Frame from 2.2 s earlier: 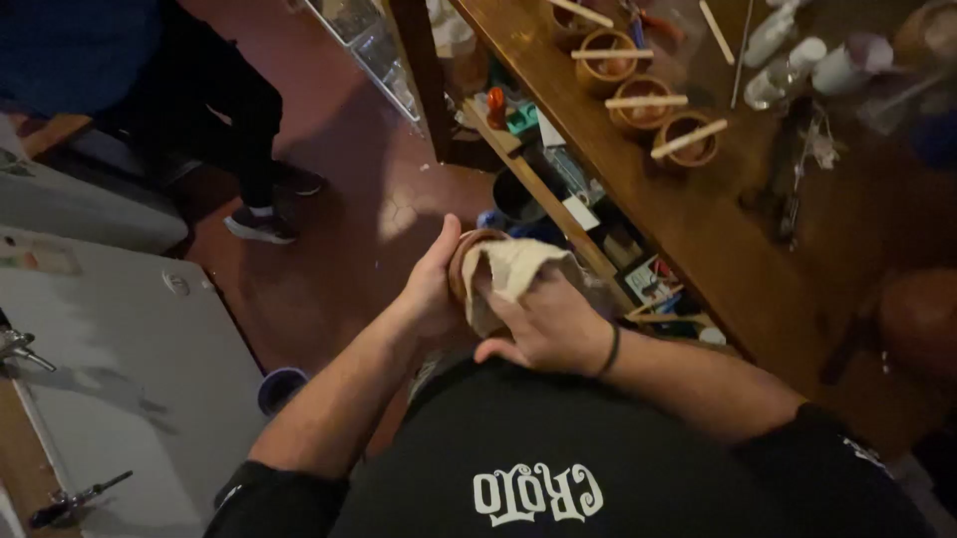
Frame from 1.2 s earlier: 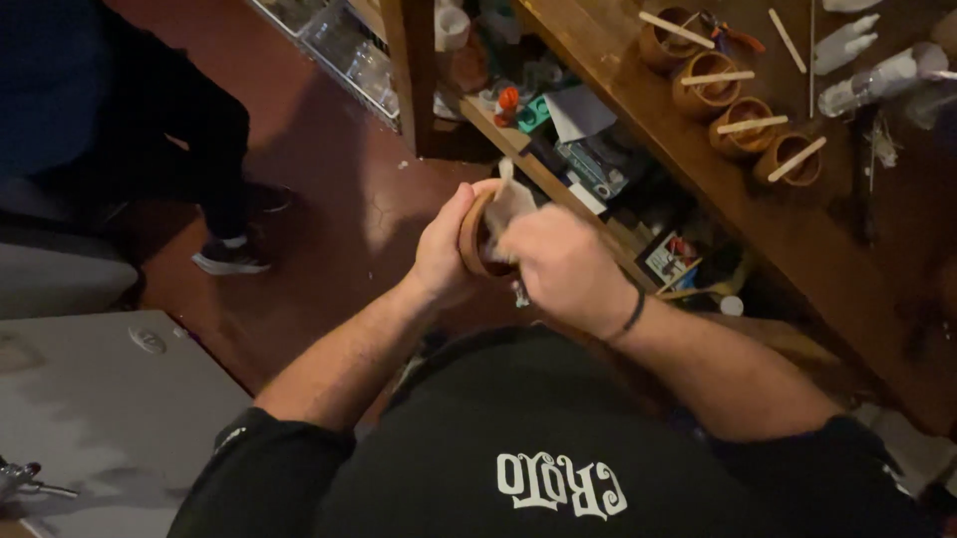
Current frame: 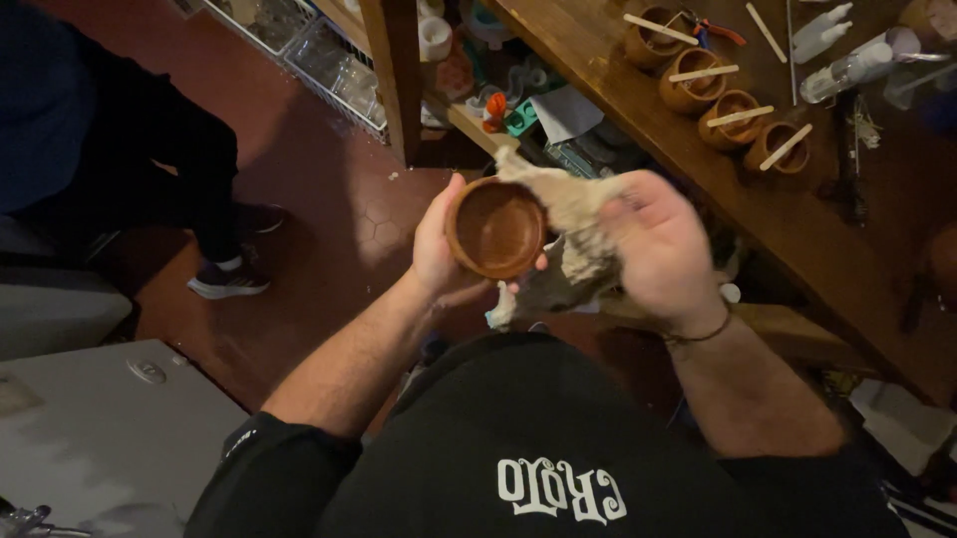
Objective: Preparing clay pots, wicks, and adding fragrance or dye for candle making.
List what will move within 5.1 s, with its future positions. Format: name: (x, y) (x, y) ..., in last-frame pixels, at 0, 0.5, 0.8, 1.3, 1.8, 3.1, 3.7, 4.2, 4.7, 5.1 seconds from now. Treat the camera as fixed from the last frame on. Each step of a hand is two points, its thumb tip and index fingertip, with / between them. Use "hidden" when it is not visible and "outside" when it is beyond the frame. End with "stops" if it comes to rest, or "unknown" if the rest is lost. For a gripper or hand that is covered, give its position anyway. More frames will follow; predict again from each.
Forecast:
small empty clay pot: (496, 229) (499, 244) (494, 231) (502, 221) (519, 213) (550, 239) (701, 288) (833, 258) (846, 234) (844, 228)
off-white cloth rag: (576, 221) (526, 181) (521, 206) (577, 236) (527, 262) (645, 343) outside (932, 319) (939, 320) outside
left hand: (464, 170)/(522, 188) (491, 194)/(524, 199) (484, 184)/(519, 197) (471, 174)/(520, 184) (491, 185)/(495, 179) (536, 185)/(581, 209) (699, 225)/(709, 262) (826, 302)/(816, 222) (834, 280)/(840, 200) (771, 272)/(783, 249)
right hand: (610, 198)/(599, 203) (534, 234)/(508, 233) (523, 251)/(508, 253) (661, 175)/(601, 187) (498, 240)/(537, 208) (679, 318)/(674, 314) outside (919, 329)/(908, 321) (930, 334)/(912, 326) outside/(949, 325)

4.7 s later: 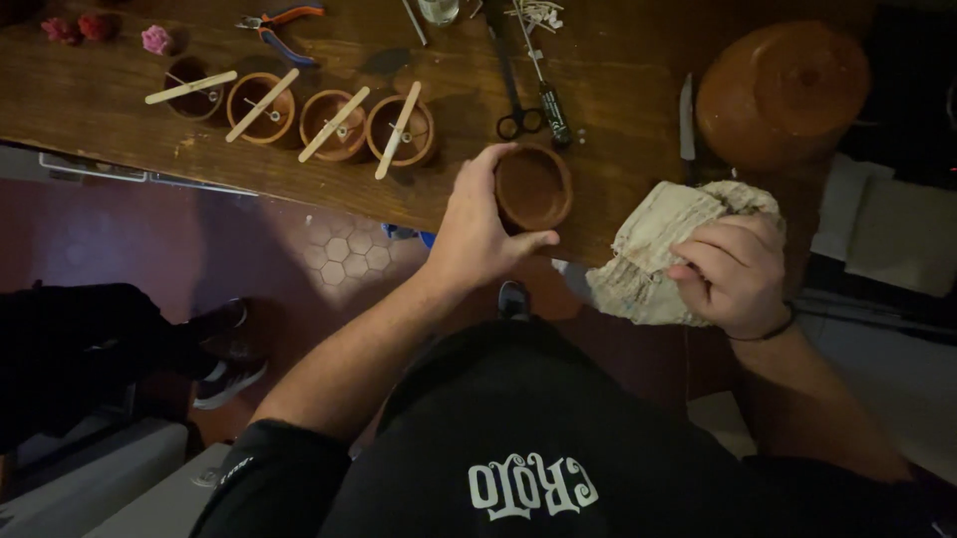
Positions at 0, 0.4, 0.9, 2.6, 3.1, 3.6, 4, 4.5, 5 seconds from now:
left hand: (556, 242)/(511, 148) (488, 264)/(479, 238) (360, 359)/(351, 395) unknown
right hand: (671, 270)/(674, 251) (702, 307)/(695, 245) (700, 388)/(671, 315) (144, 261)/(202, 275) (192, 206)/(226, 243) (203, 194)/(248, 211) (101, 47)/(124, 35) outside outside

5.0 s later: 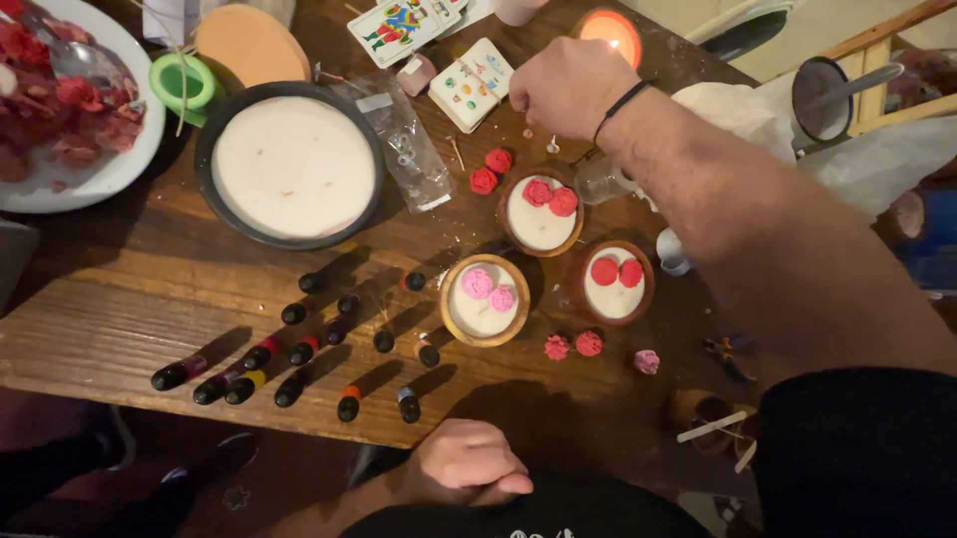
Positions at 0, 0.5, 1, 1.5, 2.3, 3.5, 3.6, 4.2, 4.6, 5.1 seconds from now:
short candle wick with metal tab: (546, 104) (561, 115) (643, 353) (676, 478) (718, 526) (737, 532) (735, 525) outside outside outside
left hand: (529, 485)/(520, 480) (534, 482)/(526, 474) (541, 438)/(535, 444) (682, 487)/(677, 449) (722, 520)/(718, 508) (671, 516)/(657, 505) (664, 507)/(644, 503) outside outside outside
right hand: (536, 115)/(525, 112) (590, 122)/(579, 131) (646, 343)/(644, 348) (673, 467)/(687, 463) (722, 526)/(734, 521) (733, 519)/(754, 519) (729, 515)/(744, 509) (711, 515)/(711, 510) (710, 527)/(706, 520) (709, 527)/(711, 528)

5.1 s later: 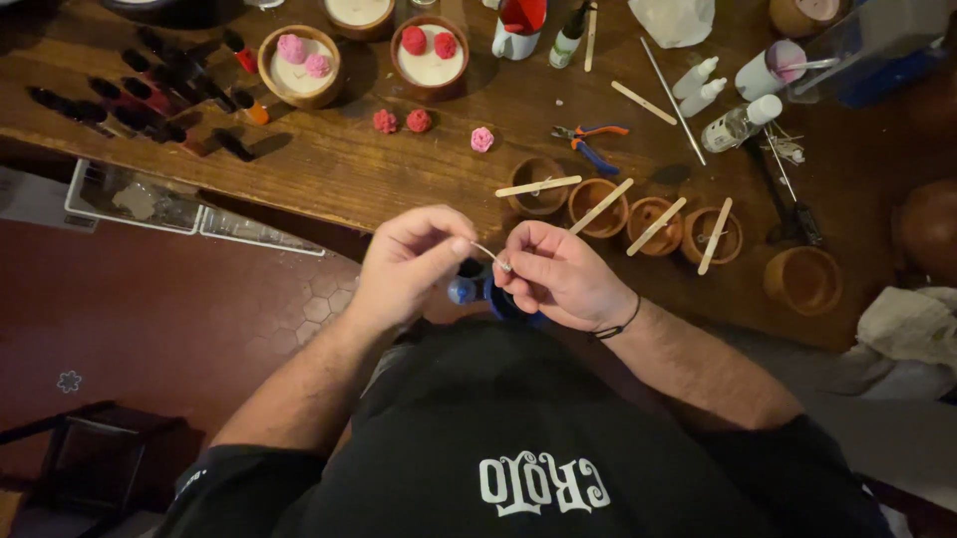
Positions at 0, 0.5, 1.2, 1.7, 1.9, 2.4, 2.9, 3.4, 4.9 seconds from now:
short candle wick with metal tab: (493, 256) (492, 273) (435, 275) (377, 238) (408, 244) (391, 249) (345, 247) (211, 258) (46, 179)
glue bottle with black nozzle and green label: (568, 39) (568, 39) (568, 39) (456, 206) (418, 282) (396, 294) (360, 283) (298, 233) outside
left hand: (471, 244)/(473, 236) (500, 285)/(497, 268) (437, 275)/(433, 282) (377, 241)/(379, 243) (409, 249)/(407, 249) (390, 252)/(393, 254) (343, 248)/(346, 249) (205, 261)/(211, 259) (38, 194)/(60, 189)
right hand: (507, 259)/(508, 259) (501, 269)/(502, 269) (582, 26)/(593, 17) (484, 177)/(475, 188) (431, 279)/(436, 276) (432, 238)/(431, 237) (343, 317)/(377, 293) (300, 261)/(306, 213) outside

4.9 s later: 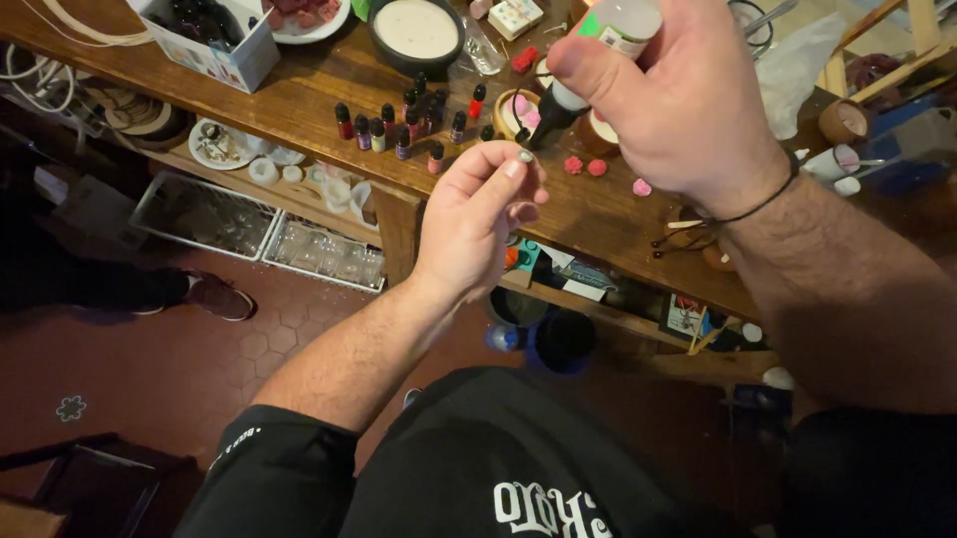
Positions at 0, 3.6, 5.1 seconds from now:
short candle wick with metal tab: (525, 155) (537, 151) (550, 150)
glue bottle with black nozzle and green label: (595, 57) (614, 54) (608, 69)
left hand: (519, 164)/(523, 164) (534, 165)/(533, 157) (546, 160)/(547, 153)
right hand: (549, 35)/(577, 14) outside/(649, 44) (599, 54)/(618, 31)

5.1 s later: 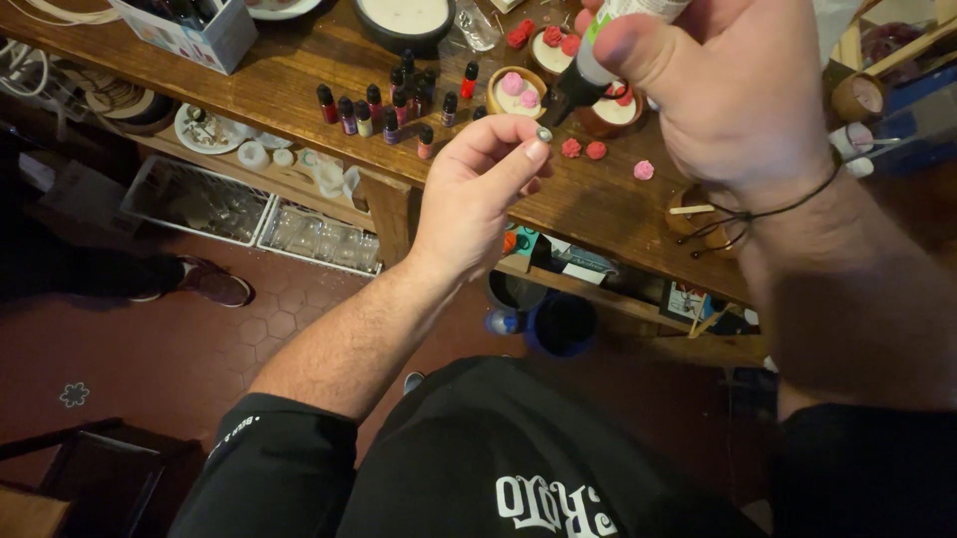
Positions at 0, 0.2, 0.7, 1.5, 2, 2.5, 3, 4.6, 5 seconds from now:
short candle wick with metal tab: (544, 134) (545, 132) (550, 130) (547, 128) (544, 125) (543, 129) (541, 127) (543, 134) (569, 145)
glue bottle with black nozzle and green label: (606, 45) (602, 47) (607, 45) (606, 45) (616, 43) (613, 45) (611, 44) hidden (778, 55)
left hand: (540, 145)/(541, 138) (541, 146)/(543, 137) (545, 144)/(546, 133) (544, 143)/(543, 128) (542, 143)/(540, 125) (541, 143)/(540, 131) (539, 143)/(541, 128) (539, 145)/(545, 138) (571, 155)/(572, 155)
right hand: (595, 28)/(617, 1) (595, 23)/(603, 21) (601, 35)/outside (613, 31)/outside (639, 26)/outside (632, 20)/outside (613, 31)/outside unknown

